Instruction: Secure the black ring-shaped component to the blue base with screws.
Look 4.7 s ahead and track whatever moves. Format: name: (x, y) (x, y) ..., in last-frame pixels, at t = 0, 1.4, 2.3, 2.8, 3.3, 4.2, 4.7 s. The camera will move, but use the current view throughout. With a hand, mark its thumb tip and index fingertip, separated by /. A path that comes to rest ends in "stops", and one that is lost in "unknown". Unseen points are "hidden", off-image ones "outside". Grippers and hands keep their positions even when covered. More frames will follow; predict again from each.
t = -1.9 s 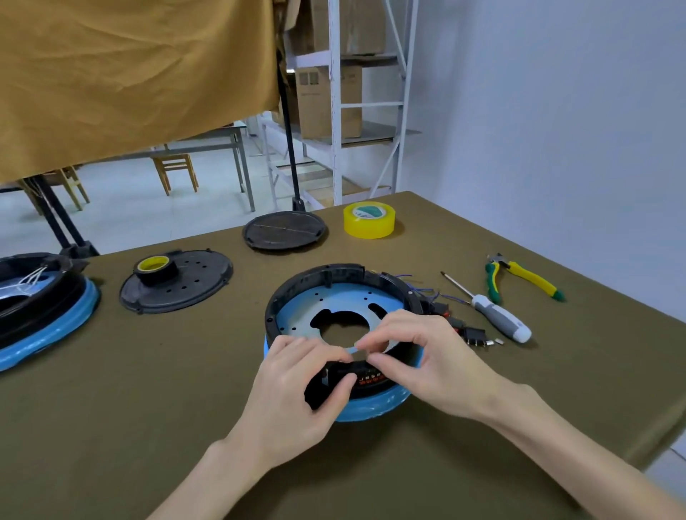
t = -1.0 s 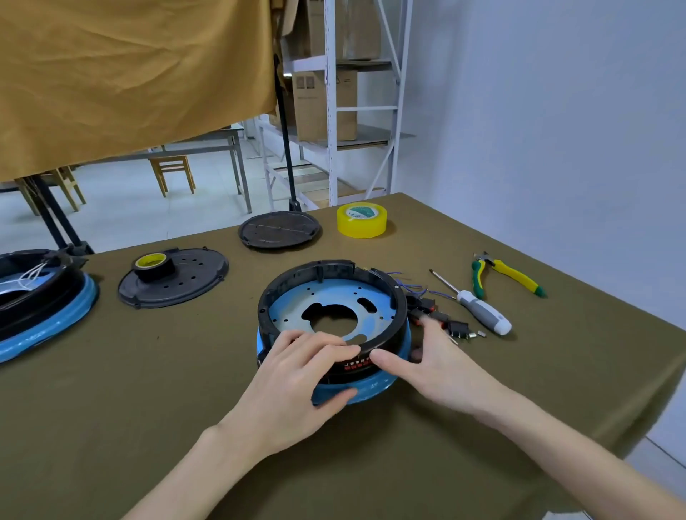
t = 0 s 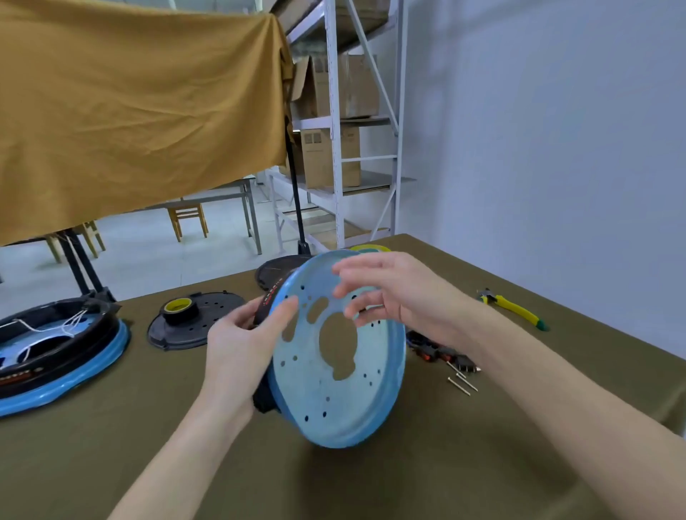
blue base with black ring: (334, 348) (368, 398) stops
long silver screw: (465, 382) (462, 341) (299, 353) (298, 360) hidden hidden (300, 360)
left hand: (297, 301)/(282, 296) (298, 362)/(306, 385) (301, 348)/(315, 379) stops
right hand: (339, 276)/(332, 276) (455, 321)/(456, 312) (308, 343)/(308, 343) (306, 355)/(300, 354) (302, 355)/(302, 361) (298, 357)/(303, 358) (319, 340)/(329, 343)

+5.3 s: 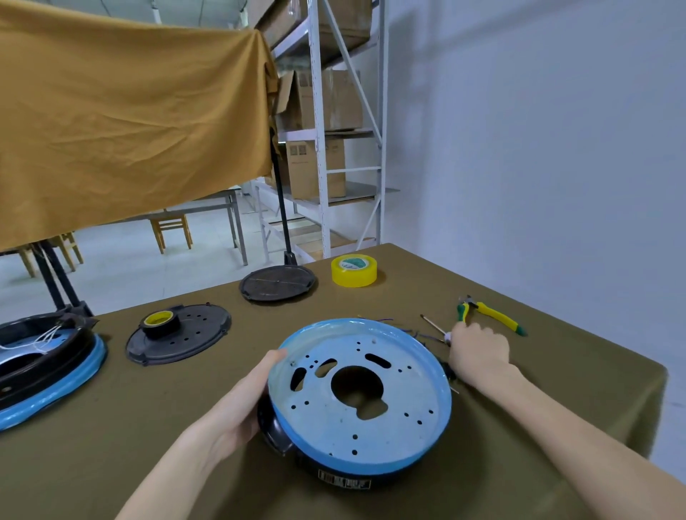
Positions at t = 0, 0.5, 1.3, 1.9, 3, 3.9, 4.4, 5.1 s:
blue base with black ring: (357, 399) (358, 402) (355, 402) (359, 405) (372, 413) stops
gray and white screwdriver: (450, 338) (363, 270) (310, 280) (290, 283) (285, 299) (282, 300) stops
left hand: (289, 347)/(307, 367) (288, 350)/(307, 366) (287, 346)/(307, 364) (295, 360)/(302, 383) (286, 367)/(293, 408) stops
right hand: (459, 342)/(462, 332) (364, 253)/(368, 255) (308, 266)/(319, 260) (287, 272)/(297, 251) (284, 275)/(275, 260) (272, 274)/(281, 265) (270, 285)/(277, 270) (280, 287)/(269, 265)

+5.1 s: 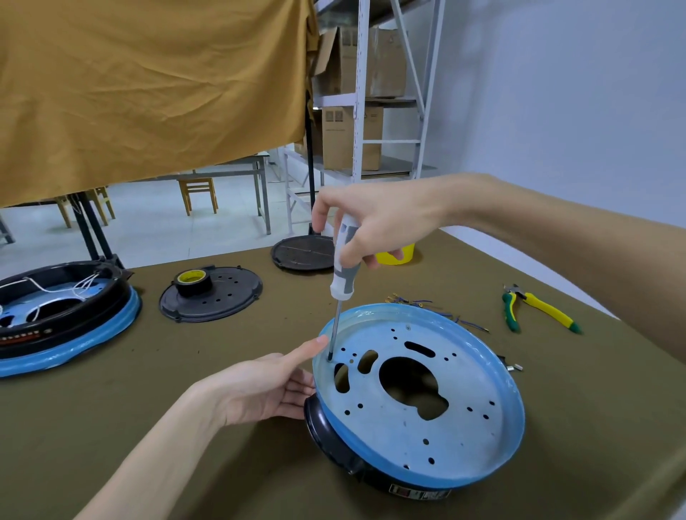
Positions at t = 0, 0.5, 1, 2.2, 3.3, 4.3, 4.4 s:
blue base with black ring: (414, 399) (415, 400) (459, 410) (474, 425) stops
gray and white screwdriver: (345, 270) (345, 269) (378, 277) (414, 317) (413, 308) (412, 310) (415, 315)
left hand: (329, 343)/(326, 384) (334, 345)/(330, 389) (370, 369)/(359, 421) (383, 387)/(373, 441) stops
right hand: (333, 254)/(321, 229) (333, 257)/(324, 230) (351, 261)/(356, 240) (385, 287)/(388, 254) (384, 281)/(403, 272) (391, 304)/(387, 270) (388, 296)/(390, 272)

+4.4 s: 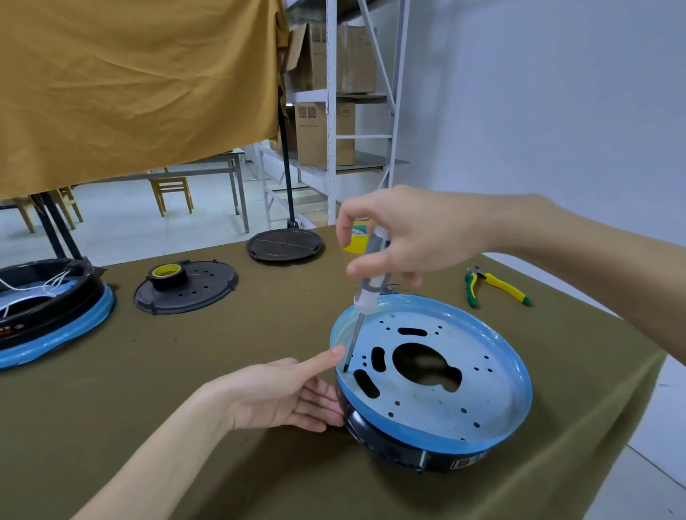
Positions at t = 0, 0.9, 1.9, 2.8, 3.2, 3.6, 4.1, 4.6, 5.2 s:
blue base with black ring: (429, 381) (427, 378) (425, 377) (373, 361) (342, 343) (291, 291) (357, 333) (360, 346) (340, 353)
gray and white screwdriver: (371, 285) (366, 272) (377, 271) (464, 228) (515, 306) (488, 318) stops
small metal nut: hidden hidden hidden hidden hidden hidden (465, 305) (398, 317) (370, 335)
left hand: (349, 354)/(345, 407) (349, 353)/(346, 404) (346, 347)/(339, 397) (303, 320)/(317, 346) (282, 316)/(288, 323) (282, 269)/(251, 246) (391, 411)/(395, 351) (335, 355)/(330, 337) (365, 382)/(337, 374)
right hand: (345, 268)/(348, 248) (342, 256)/(347, 232) (358, 272)/(380, 260) (437, 246)/(422, 244) (487, 320)/(486, 311) (474, 346)/(469, 340) (468, 308)/(464, 307) (403, 313)/(398, 319) (375, 331)/(369, 333)

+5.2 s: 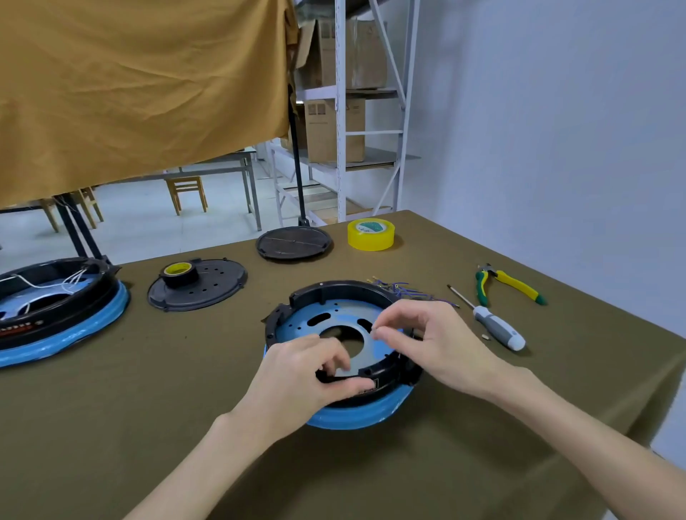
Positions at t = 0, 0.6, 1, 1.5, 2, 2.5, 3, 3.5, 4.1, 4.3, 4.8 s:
blue base with black ring: (343, 352) (337, 351) (337, 352) (338, 351) (338, 351) (338, 350) (342, 331) (341, 292) (389, 340) (363, 341) (366, 336)
small metal nut: (374, 333) (358, 368) (362, 369) (368, 369) (363, 369) hidden hidden hidden hidden hidden hidden
left hand: (368, 381)/(341, 373) (358, 368)/(344, 372) (356, 369)/(342, 374) (356, 370)/(348, 358) (359, 376)/(353, 366) (364, 381)/(364, 366) (364, 393)/(352, 327) (280, 245)/(291, 256) (317, 339)/(319, 372) (289, 326)/(293, 368) (303, 345)/(305, 379)
right hand: (378, 330)/(373, 332) (365, 362)/(350, 364) (369, 365)/(361, 364) (373, 370)/(364, 354) (373, 369)/(361, 365) (378, 390)/(375, 353) (358, 344)/(374, 334) (382, 271)/(394, 223) (410, 278)/(385, 269) (425, 273)/(420, 281) (456, 337)/(462, 343)

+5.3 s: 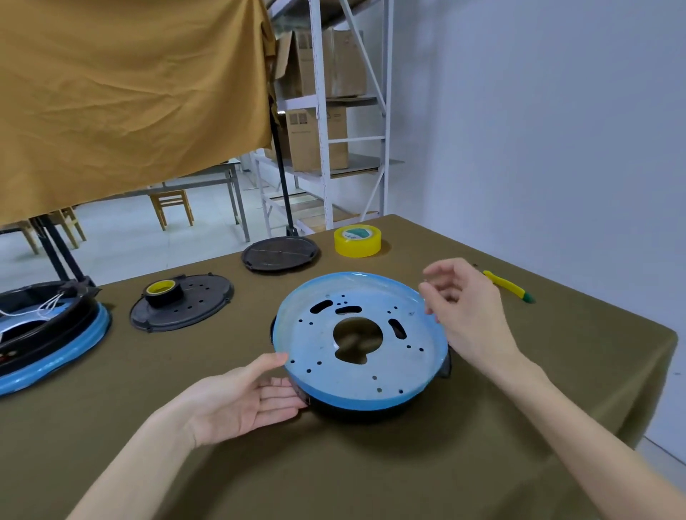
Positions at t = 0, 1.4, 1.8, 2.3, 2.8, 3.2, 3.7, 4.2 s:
left hand: (296, 366)/(301, 388) (294, 360)/(303, 388) (292, 357)/(303, 388) (293, 358)/(302, 388) (296, 348)/(302, 387) stops
right hand: (423, 286)/(425, 277) (292, 350)/(294, 353) (288, 346)/(294, 356) stops

